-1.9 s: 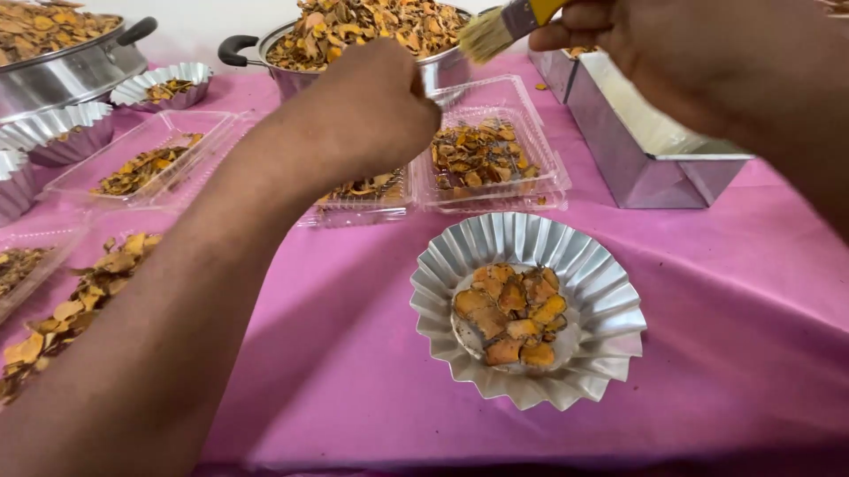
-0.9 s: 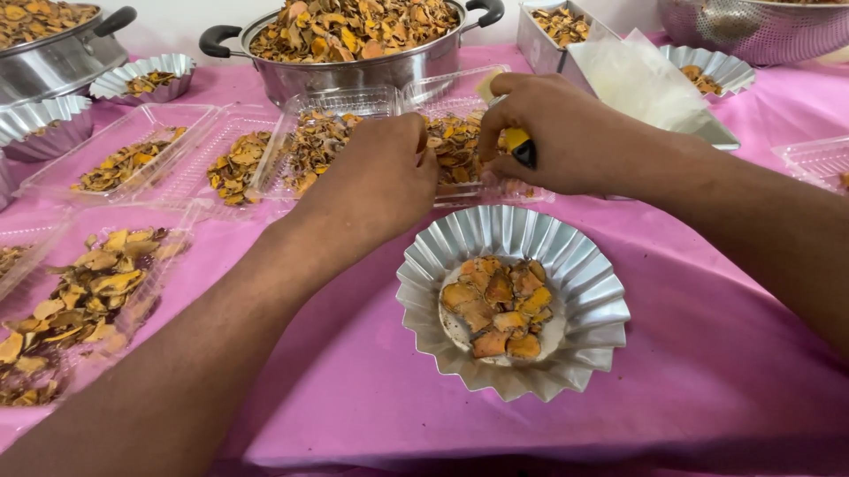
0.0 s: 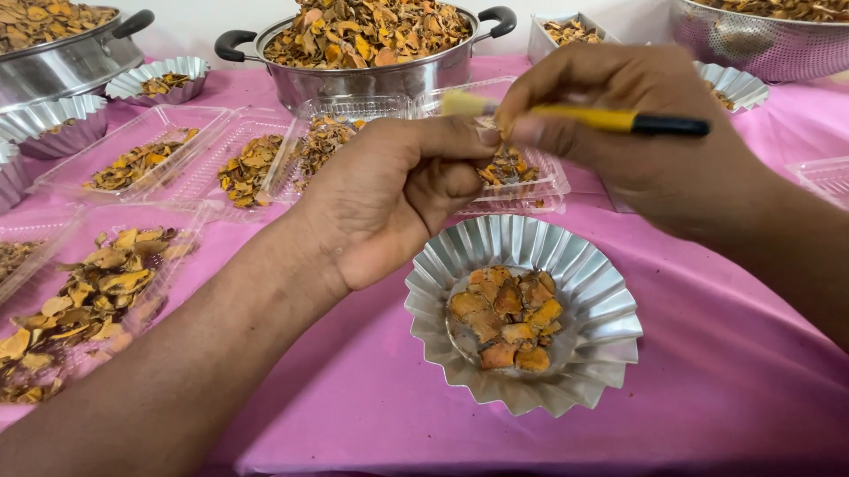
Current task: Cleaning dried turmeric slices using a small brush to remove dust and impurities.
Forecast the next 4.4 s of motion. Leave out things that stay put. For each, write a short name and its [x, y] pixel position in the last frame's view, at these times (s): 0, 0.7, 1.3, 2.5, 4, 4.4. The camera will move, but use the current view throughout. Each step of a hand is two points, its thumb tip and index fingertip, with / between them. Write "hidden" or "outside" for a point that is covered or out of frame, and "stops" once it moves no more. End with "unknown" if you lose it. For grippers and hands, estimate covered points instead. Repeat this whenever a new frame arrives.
yellow-handled brush: [578, 117] [596, 114] [509, 117] [504, 90] [564, 146] [622, 114]
small oval turmeric slice: [488, 133] [471, 349] stops
brownish turmeric slice: hidden hidden hidden [445, 104] [489, 162] [517, 136]
left hand: [491, 143]/[488, 132] [420, 186]/[424, 202] [438, 183]/[433, 206] [449, 111]/[452, 136] [474, 152]/[447, 146] [512, 133]/[493, 178]
right hand: [511, 131]/[505, 122] [572, 119]/[528, 138] [503, 145]/[504, 141] [452, 123]/[460, 122] [501, 189]/[493, 139] [518, 116]/[528, 117]

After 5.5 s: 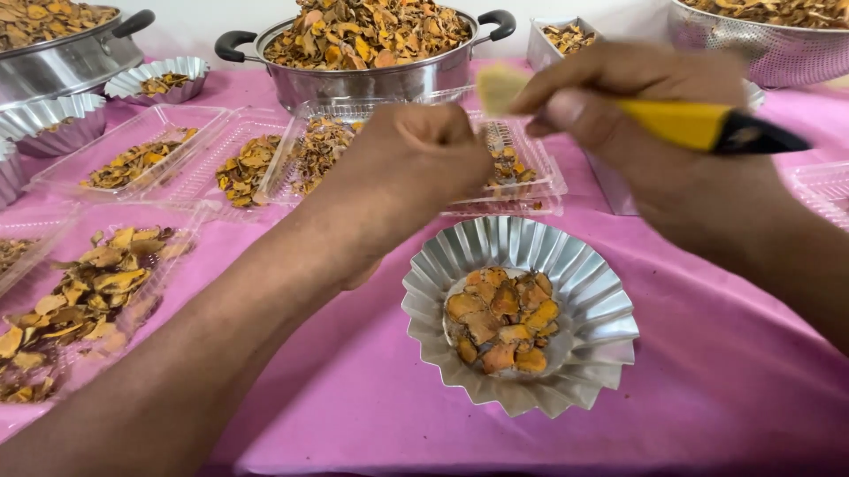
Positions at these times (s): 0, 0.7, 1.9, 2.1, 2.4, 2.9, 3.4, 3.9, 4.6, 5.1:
yellow-handled brush: [643, 119] [552, 132] [620, 137] [625, 142] [698, 116] [669, 137] [662, 162] [688, 195] [608, 124] [482, 99]
brownish turmeric slice: hidden hidden [512, 150] [513, 162] [495, 155] [495, 154] [529, 150] [490, 159] [542, 293] [542, 293]
left hand: [488, 173]/[461, 181] [444, 180]/[438, 207] [500, 148]/[484, 175] [502, 165]/[500, 182] [483, 163]/[433, 179] [487, 157]/[500, 160] [520, 160]/[520, 183] [473, 162]/[462, 185] [523, 263]/[507, 255] [481, 219]/[477, 240]
right hand: [554, 105]/[523, 110] [526, 180]/[532, 170] [517, 132]/[519, 168] [520, 145]/[517, 181] [584, 112]/[595, 152] [592, 121]/[558, 130] [544, 139]/[560, 165] [545, 186]/[534, 186] [565, 110]/[534, 142] [490, 116]/[456, 122]

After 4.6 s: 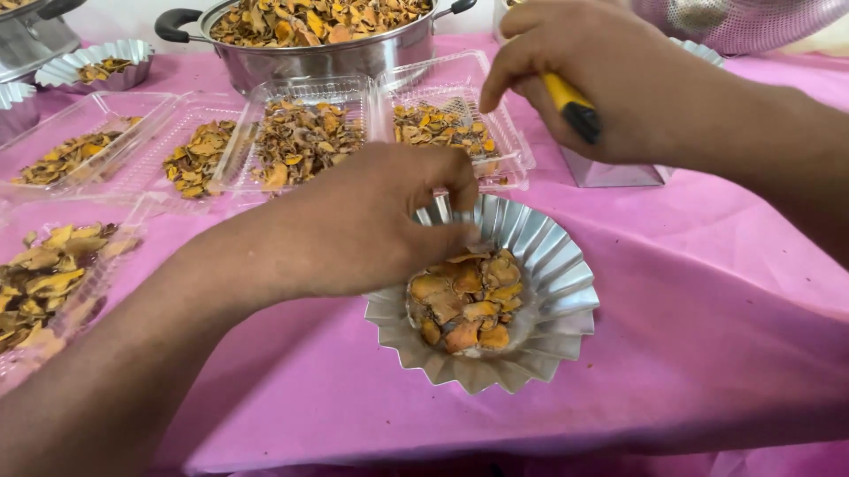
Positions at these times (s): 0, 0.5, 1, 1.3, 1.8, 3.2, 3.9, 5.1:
yellow-handled brush: [560, 90] [438, 72] [441, 123] [439, 122] [442, 112] [517, 46] [648, 60] [619, 59]
left hand: [478, 237]/[461, 229] [436, 195]/[435, 217] [426, 204]/[402, 231] [423, 196]/[425, 221] [405, 178]/[409, 206] [423, 126]/[387, 144] [423, 113]/[399, 123] [419, 115]/[403, 129]
right hand: [516, 77]/[488, 112] [447, 90]/[413, 97] [450, 151]/[421, 148] [449, 147]/[423, 145] [464, 141]/[438, 144] [425, 107]/[438, 119] [493, 87]/[510, 103] [476, 82]/[476, 89]

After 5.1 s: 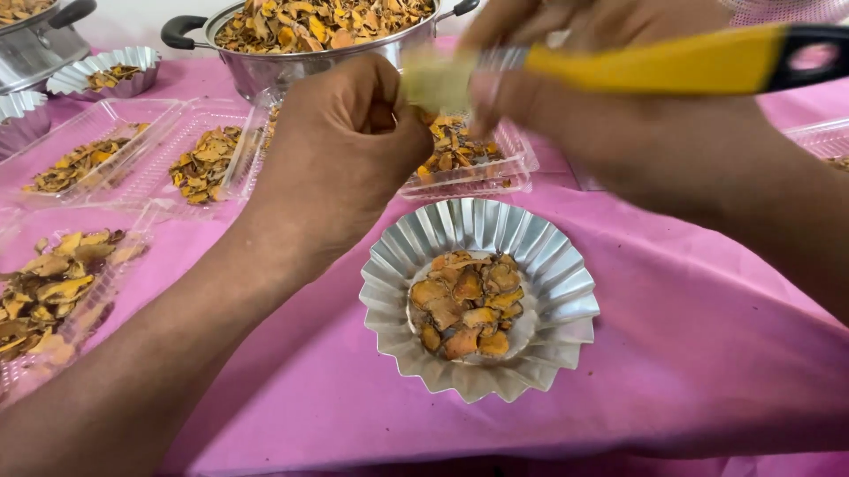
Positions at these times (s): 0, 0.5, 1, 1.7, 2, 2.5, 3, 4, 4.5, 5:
yellow-handled brush: [624, 66] [656, 97] [559, 30] [448, 106] [462, 74] [489, 22] [490, 33] [467, 84] [552, 44] [544, 67]
small orange turmeric slice: [426, 117] [434, 103] [521, 285] stops
bright orange turmeric slice: hidden hidden hidden hidden hidden [424, 82] [443, 87] [437, 119] [427, 97] [425, 108]
left hand: [422, 122]/[405, 137] [434, 114]/[416, 138] [484, 230]/[453, 238] [416, 180]/[400, 204] [404, 151]/[399, 176] [406, 93]/[411, 99] [410, 84]/[422, 92] [387, 116]/[401, 128] [438, 101]/[385, 137] [422, 126]/[369, 144]
right hand: [478, 90]/[478, 97] [493, 85]/[501, 55] [516, 40]/[480, 63] [455, 128]/[419, 127] [439, 111]/[426, 101] [430, 79]/[423, 70] [435, 80]/[430, 76] [465, 100]/[444, 112] [462, 58]/[467, 74] unknown

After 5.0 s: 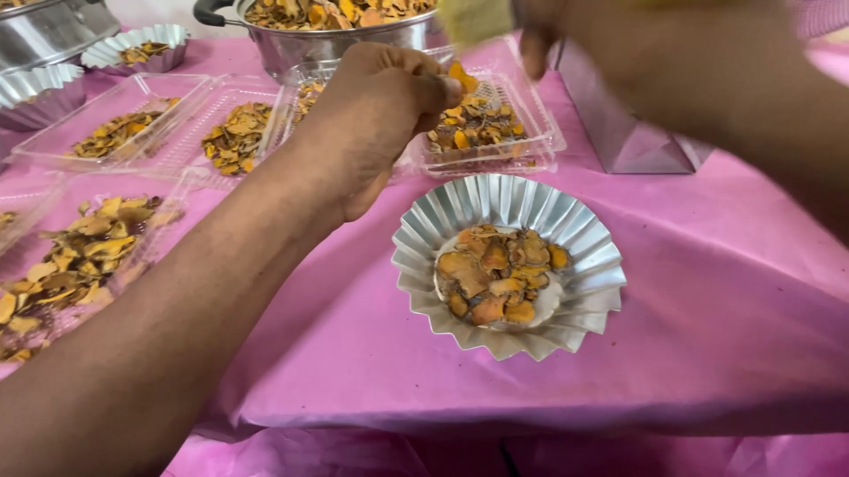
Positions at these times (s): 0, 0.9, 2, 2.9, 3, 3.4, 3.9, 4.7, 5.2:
yellow-handled brush: [582, 38] [566, 78] outside [525, 78] [523, 79] [528, 69] [527, 28] [569, 97] [651, 91]
bright orange turmeric slice: [462, 78] [478, 89] hidden hidden hidden hidden hidden hidden hidden
small tan turmeric slice: hidden hidden hidden hidden hidden hidden hidden [473, 97] [448, 73]
left hand: [455, 97]/[408, 110] [474, 79]/[463, 114] [480, 179]/[485, 190] [452, 150]/[465, 167] [452, 148]/[462, 167] [443, 140]/[461, 157] [461, 129]/[468, 155] [467, 97]/[469, 124] [447, 103]/[441, 120]

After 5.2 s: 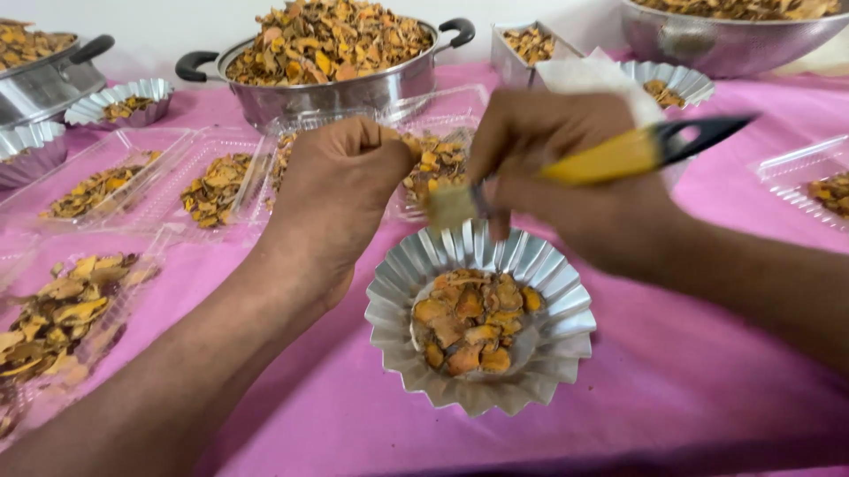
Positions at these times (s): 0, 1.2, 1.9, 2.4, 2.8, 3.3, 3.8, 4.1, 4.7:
yellow-handled brush: [590, 163] [528, 165] [627, 110] [536, 165] [501, 98] [451, 132] [478, 136] [506, 140] [559, 109]
small tan turmeric slice: [410, 143] [444, 157] [433, 143] [448, 172] hidden hidden hidden hidden hidden
left hand: [412, 167]/[404, 187] [447, 169]/[433, 192] [437, 152]/[416, 187] [448, 185]/[441, 219] [476, 256]/[444, 267] [411, 195]/[414, 214] [405, 139]/[410, 156] [408, 143]/[419, 138] [418, 167]/[405, 175]
right hand: [471, 175]/[478, 176] [455, 147]/[469, 157] [508, 118]/[509, 102] [453, 160]/[453, 177] [464, 118]/[447, 134] [432, 156]/[426, 145] unknown

